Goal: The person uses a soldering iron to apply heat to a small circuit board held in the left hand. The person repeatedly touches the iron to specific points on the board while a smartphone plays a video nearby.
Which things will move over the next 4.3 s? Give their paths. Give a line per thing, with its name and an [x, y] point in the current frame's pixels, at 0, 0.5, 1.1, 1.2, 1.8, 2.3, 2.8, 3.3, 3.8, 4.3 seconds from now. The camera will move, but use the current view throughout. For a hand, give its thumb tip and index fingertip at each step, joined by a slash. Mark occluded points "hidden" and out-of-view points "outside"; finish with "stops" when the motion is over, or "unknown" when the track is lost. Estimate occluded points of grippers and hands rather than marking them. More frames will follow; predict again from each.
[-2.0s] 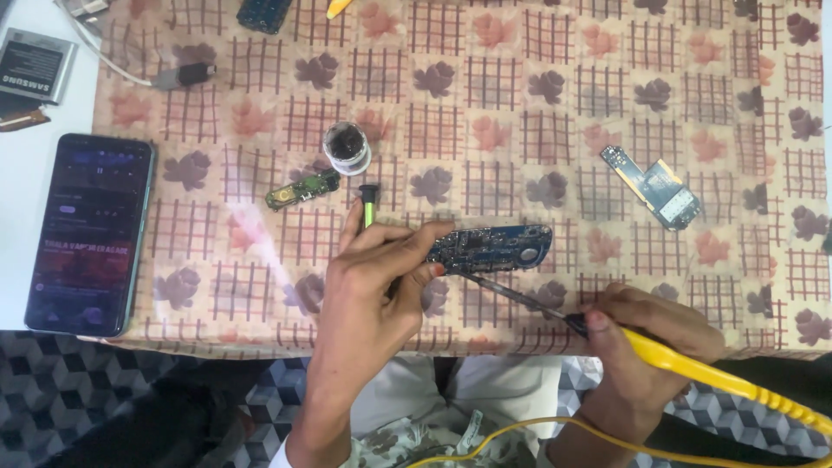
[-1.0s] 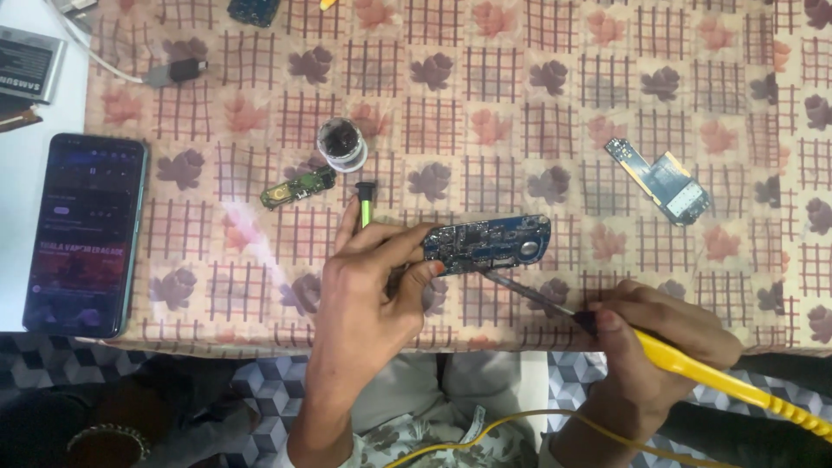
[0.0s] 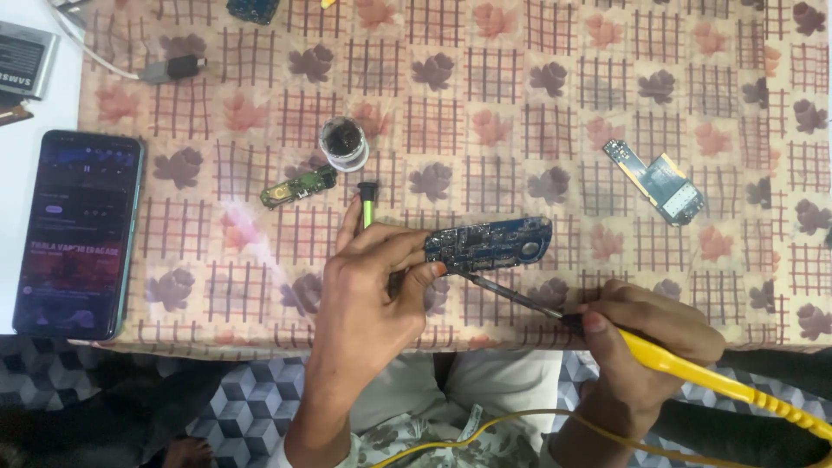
yellow soldering iron: [646, 351] [652, 351] [671, 354] [679, 355] [717, 331] [707, 312] [697, 321] [700, 318] [701, 317] [678, 333]
left hand: [429, 266]/[431, 238] [432, 269]/[432, 240] [429, 267]/[427, 238] [425, 266]/[427, 235] [424, 262]/[433, 211] [436, 258]/[434, 209] [426, 265]/[420, 232] [431, 263]/[422, 229] [428, 261]/[426, 228] [428, 254]/[428, 262]
right hand: [599, 313]/[599, 303] [600, 317]/[592, 317] [630, 310]/[623, 309] [639, 309]/[632, 306] [693, 305]/[665, 293] [687, 310]/[657, 291] [663, 295]/[641, 294] [662, 294]/[644, 293] [663, 293]/[650, 286] [636, 314]/[627, 296]

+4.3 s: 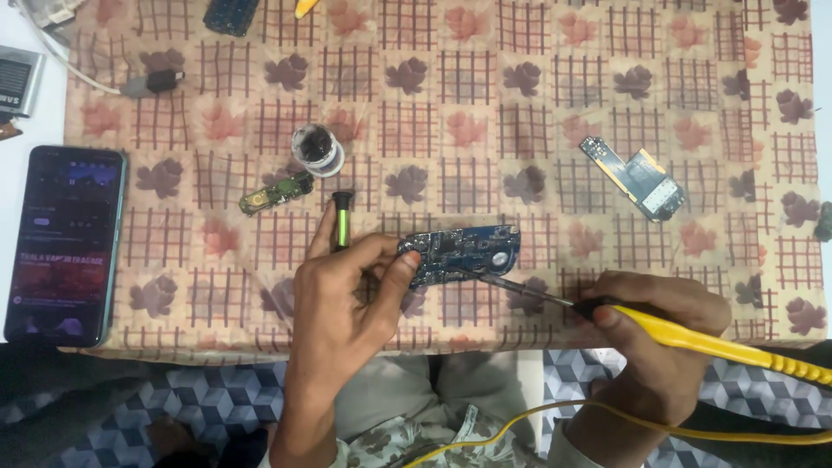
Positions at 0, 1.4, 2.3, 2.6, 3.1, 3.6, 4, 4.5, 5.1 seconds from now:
right hand: [614, 310]/[607, 292] [620, 303]/[629, 286] [607, 302]/[606, 285] [608, 304]/[605, 285] [606, 305]/[606, 287] [601, 307]/[603, 285] [601, 305]/[603, 287] [604, 305]/[602, 284] [610, 308]/[612, 290]

